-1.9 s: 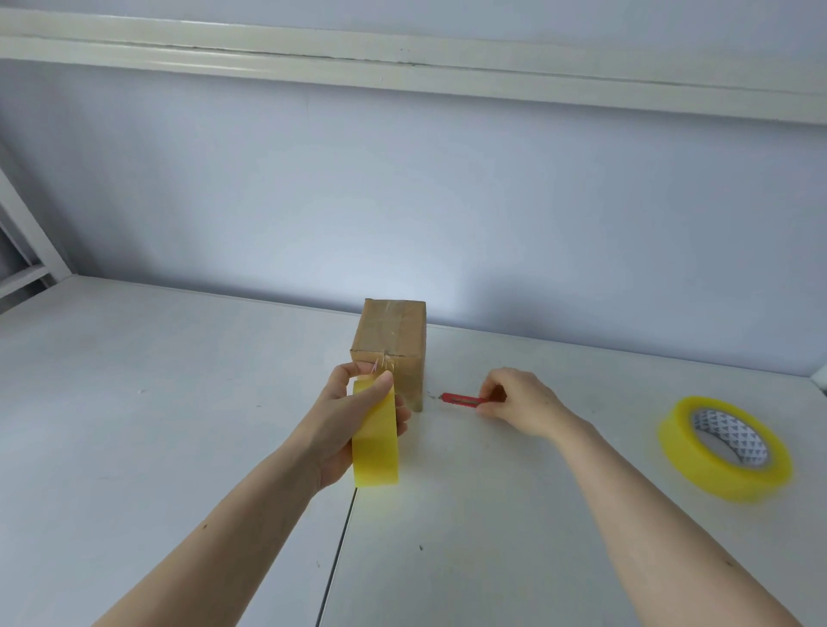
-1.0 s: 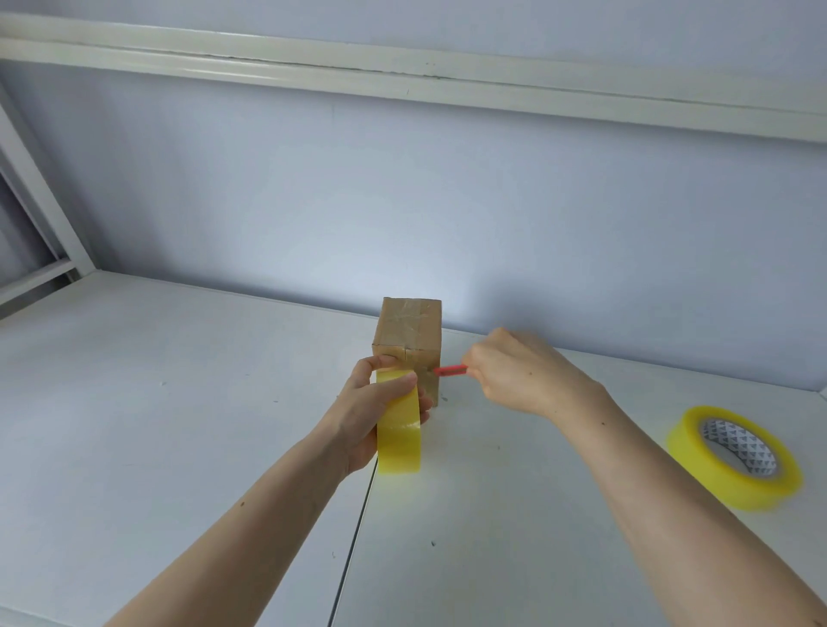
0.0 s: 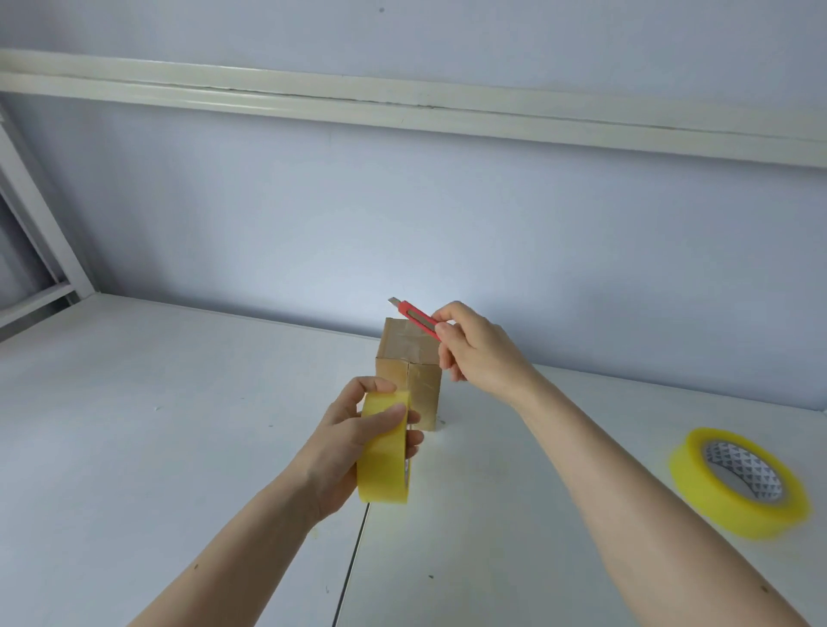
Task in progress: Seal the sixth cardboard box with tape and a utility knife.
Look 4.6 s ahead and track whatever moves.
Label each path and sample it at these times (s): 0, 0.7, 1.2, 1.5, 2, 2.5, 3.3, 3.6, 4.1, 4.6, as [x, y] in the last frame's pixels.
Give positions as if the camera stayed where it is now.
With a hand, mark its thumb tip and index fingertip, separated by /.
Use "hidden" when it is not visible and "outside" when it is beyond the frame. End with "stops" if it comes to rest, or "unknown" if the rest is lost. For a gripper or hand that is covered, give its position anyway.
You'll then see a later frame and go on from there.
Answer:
small brown cardboard box: [411, 367] [411, 367] [411, 367] [411, 367] [412, 371] [412, 378] [420, 425] [421, 432] [416, 432] [437, 417]
yellow tape roll: [384, 446] [447, 444] [508, 423] [557, 464] [566, 455] stops
red utility knife: [428, 323] [453, 373] [556, 413] [525, 460] [586, 480] stops
left hand: [409, 412]/[400, 393] [469, 407]/[438, 380] [487, 417]/[444, 388] [348, 315]/[359, 320] [366, 314]/[413, 318] [379, 328]/[407, 325] [395, 356]/[409, 370] [398, 367]/[409, 371] [395, 369]/[409, 374] [407, 343]/[439, 362]
right hand: [443, 325]/[433, 332] [445, 368]/[463, 391] [508, 405]/[538, 371] [531, 463]/[545, 383] [411, 308]/[413, 322] [414, 320]/[419, 331] [401, 341]/[413, 368] [408, 347]/[418, 363] [407, 385]/[417, 356] [422, 340]/[445, 379]

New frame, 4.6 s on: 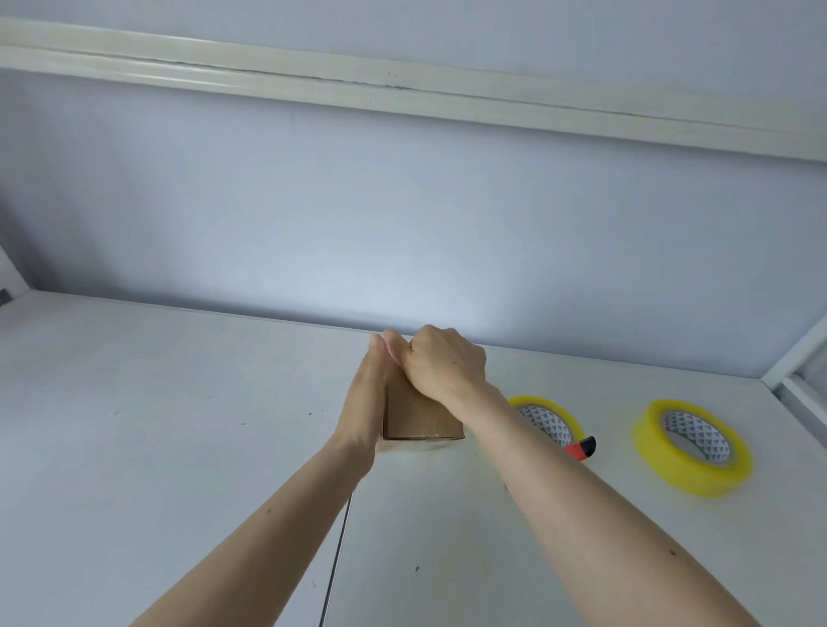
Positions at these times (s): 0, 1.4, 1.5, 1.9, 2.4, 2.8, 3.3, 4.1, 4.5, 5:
small brown cardboard box: [419, 405] [393, 414] [389, 416] [385, 413] [395, 418] [399, 435] [406, 440] outside hidden outside
left hand: [384, 332]/[417, 349] [361, 340]/[399, 359] [361, 354]/[386, 365] [352, 359]/[368, 371] [342, 366]/[351, 365] [342, 375]/[393, 390] [358, 388]/[383, 396] outside unknown
right hand: [399, 328]/[423, 367] [378, 336]/[399, 351] [375, 336]/[396, 351] [370, 355]/[399, 337] [380, 364]/[377, 371] [372, 358]/[389, 378] [390, 373]/[404, 336] outside unknown

